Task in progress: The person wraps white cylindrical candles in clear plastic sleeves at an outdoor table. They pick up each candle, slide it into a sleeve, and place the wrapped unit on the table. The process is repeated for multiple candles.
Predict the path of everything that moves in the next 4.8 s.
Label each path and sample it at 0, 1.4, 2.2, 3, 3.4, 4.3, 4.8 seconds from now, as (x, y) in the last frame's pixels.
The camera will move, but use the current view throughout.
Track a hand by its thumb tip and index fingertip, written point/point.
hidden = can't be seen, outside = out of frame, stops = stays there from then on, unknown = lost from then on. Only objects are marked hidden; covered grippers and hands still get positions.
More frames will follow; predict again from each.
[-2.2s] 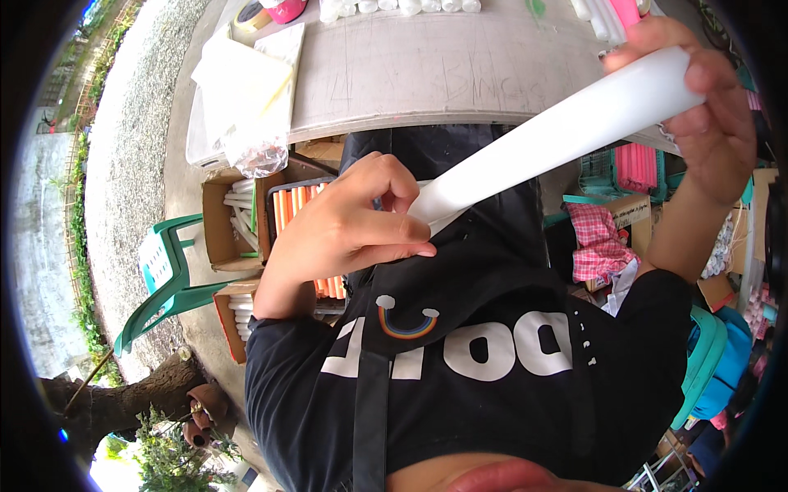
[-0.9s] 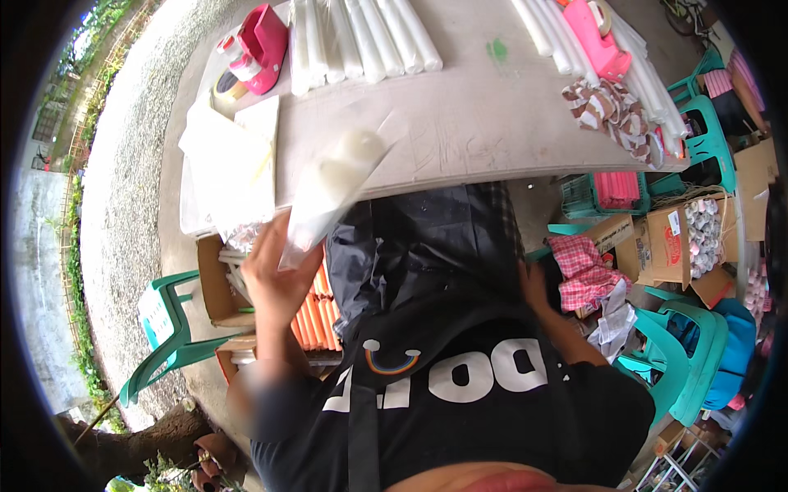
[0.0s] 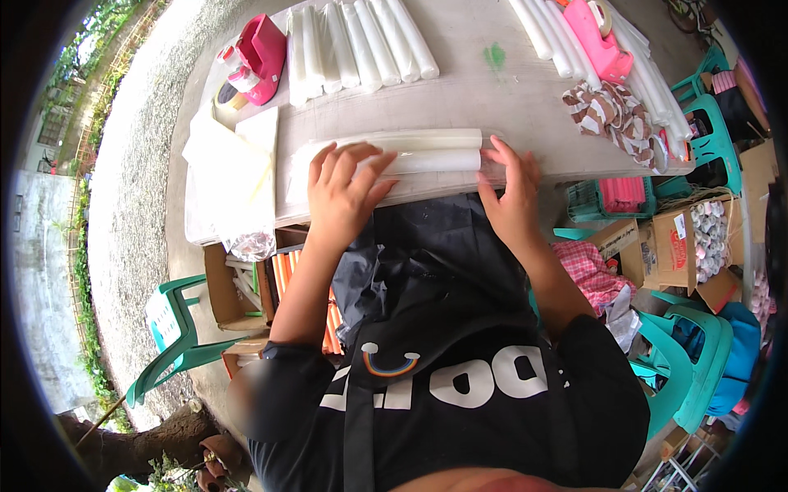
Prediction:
pair of white candles in clear sleeve: (400, 151) (396, 162) (395, 167) (401, 169) (423, 165) (415, 167) (425, 152)
left hand: (385, 180)/(388, 153) (327, 208)/(326, 196) (314, 193)/(306, 201) (360, 179)/(349, 183) (400, 179)/(386, 183) (402, 178)/(389, 182) (418, 164)/(404, 169)
right hand: (477, 179)/(493, 140) (481, 188)/(474, 183) (483, 165)/(489, 151) (485, 156)/(495, 151) (518, 133)/(527, 130) (621, 63)/(636, 54) (616, 37)/(616, 46)

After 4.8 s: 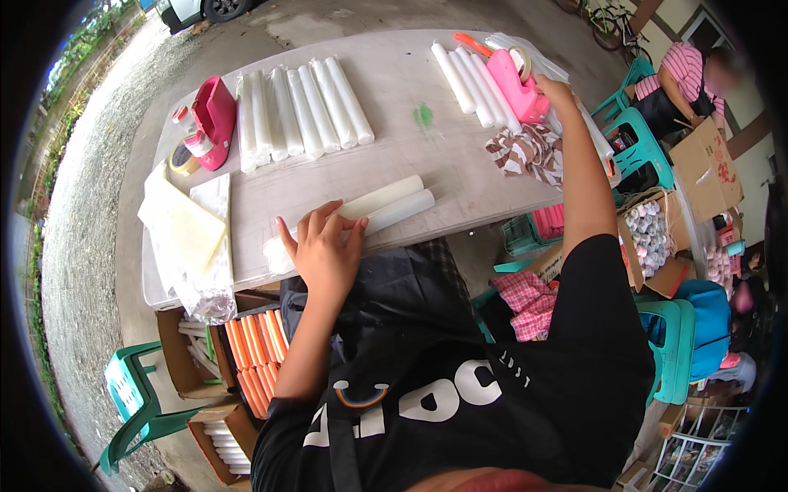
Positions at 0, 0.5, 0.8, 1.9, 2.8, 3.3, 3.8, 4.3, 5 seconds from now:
pair of white candles in clear sleeve: (364, 213) (367, 210) (364, 212) (368, 211) (359, 221) (361, 223) (386, 235) (342, 309) (304, 329)
left hand: (360, 224)/(347, 230) (367, 216)/(356, 221) (371, 215)/(358, 221) (373, 233)/(357, 226) (307, 254)/(300, 274) (306, 267)/(308, 253) (353, 277)/(367, 236) (345, 338)/(291, 308) (308, 343)/(284, 329)
right hand: (537, 78)/(537, 86) (554, 104)/(556, 103) (455, 151)/(453, 153) (422, 205)/(405, 199) (323, 242)/(288, 223) (377, 236)/(352, 235) (418, 276)/(415, 251) (342, 337)/(347, 282) (319, 346)/(316, 321)

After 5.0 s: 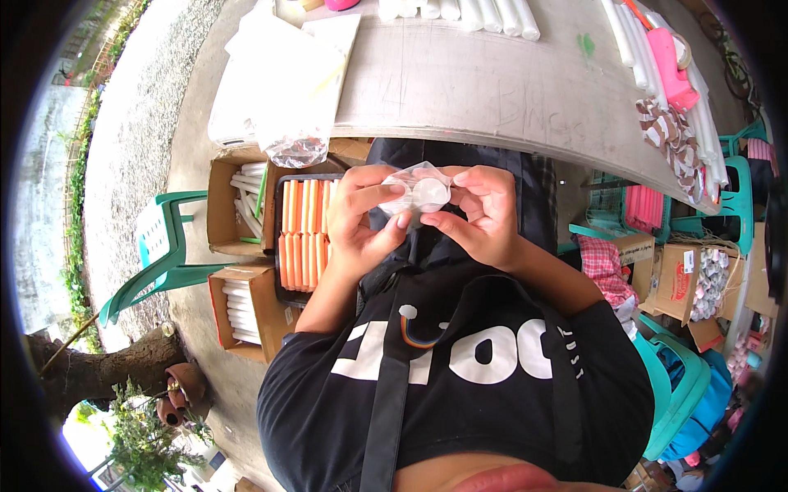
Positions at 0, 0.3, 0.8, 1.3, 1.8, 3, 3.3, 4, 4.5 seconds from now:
pair of white candles in clear sleeve: (417, 194) (404, 205) (404, 206) (406, 217) (420, 206) (406, 176) (410, 172) (439, 155) (434, 155)
left hand: (409, 214)/(390, 187) (401, 218)/(389, 197) (392, 212)/(380, 163) (400, 248)/(398, 221) (397, 222)/(390, 205) (379, 166)/(377, 156) (380, 163)/(378, 152) (428, 163)/(434, 144) (435, 179)/(442, 153)
right hand: (429, 220)/(442, 189) (416, 226)/(421, 202) (422, 201)/(414, 184) (425, 221)/(420, 210) (674, 68)/(687, 61) (692, 109)/(704, 103) (693, 109)/(701, 109) (463, 134)/(472, 130) (445, 144)/(466, 139)

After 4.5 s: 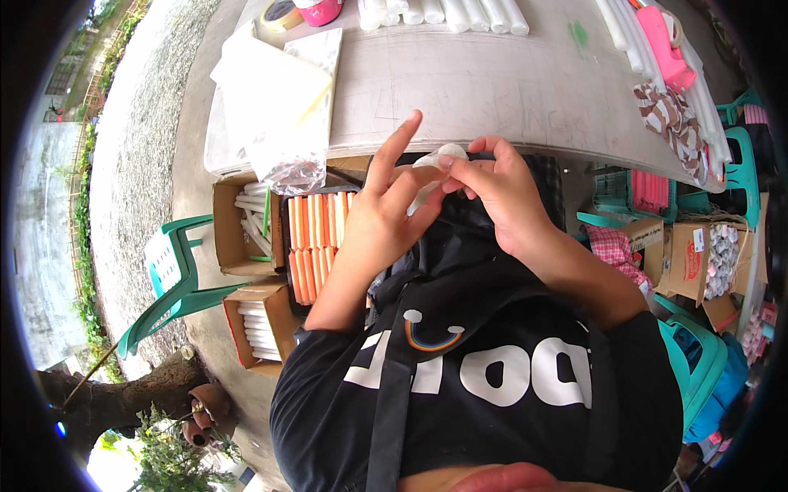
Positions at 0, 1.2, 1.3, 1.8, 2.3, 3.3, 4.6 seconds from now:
pair of white candles in clear sleeve: (433, 172) (490, 209) (503, 194) outside outside stops
left hand: (437, 194)/(441, 169) (467, 246)/(477, 205) (458, 236)/(454, 172) (300, 129)/(293, 120) (293, 130)/(285, 118) (308, 138)/(285, 106) (250, 174)/(223, 156)
right hand: (443, 159)/(465, 148) (514, 221)/(505, 161) (545, 165)/(535, 130) outside (361, 88)/(347, 87) (311, 115)/(310, 109) (307, 82)/(305, 80)

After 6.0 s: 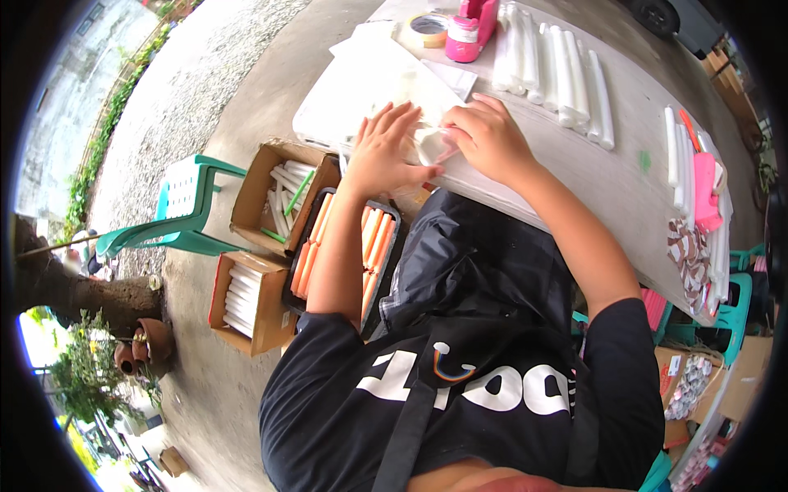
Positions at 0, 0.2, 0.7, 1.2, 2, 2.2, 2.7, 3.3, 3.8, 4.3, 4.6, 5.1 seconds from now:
yellowish stack of plastic sleeves: (400, 89) (395, 82) (377, 78) (370, 79) (374, 79) (376, 80) (392, 82) (392, 81) (397, 79) (390, 72) (399, 73) (399, 73)
clear plastic sleeve: hidden hidden hidden hidden hidden hidden (494, 125) (611, 139) (651, 200) (648, 204) (641, 209) (590, 176)
left hand: (436, 166)/(416, 114) (440, 168)/(420, 108) (450, 156)/(426, 106) (462, 160)/(435, 117) (444, 142)/(441, 137) (448, 143)/(442, 140) (445, 146)/(444, 139) (449, 143)/(430, 109) (472, 138)/(438, 89) (457, 113)/(420, 93) (578, 197)/(564, 167) (534, 172)/(544, 175)
right hand: (448, 131)/(448, 124) (452, 147)/(445, 124) (451, 124)/(444, 115) (447, 91)/(444, 86) (447, 101)/(446, 97) (453, 105)/(452, 102) (550, 130)/(542, 124) (709, 224)/(707, 216) (676, 223)/(673, 220) (674, 226)/(671, 221) (670, 226)/(667, 219) (659, 226)/(652, 219)

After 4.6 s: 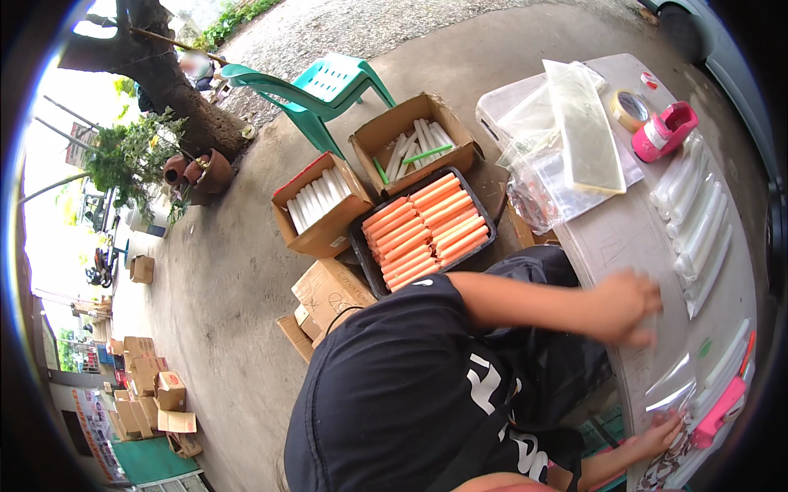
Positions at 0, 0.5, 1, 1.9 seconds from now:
clear plastic sleeve: (671, 381) (663, 323) (568, 320) (568, 364)
left hand: (644, 333)/(652, 301) (631, 287)/(635, 295) (541, 296)/(548, 290) (564, 343)/(566, 328)
right hand: (679, 412)/(681, 406) (675, 404)/(676, 395) (634, 167)/(632, 161) (590, 350)/(603, 334)

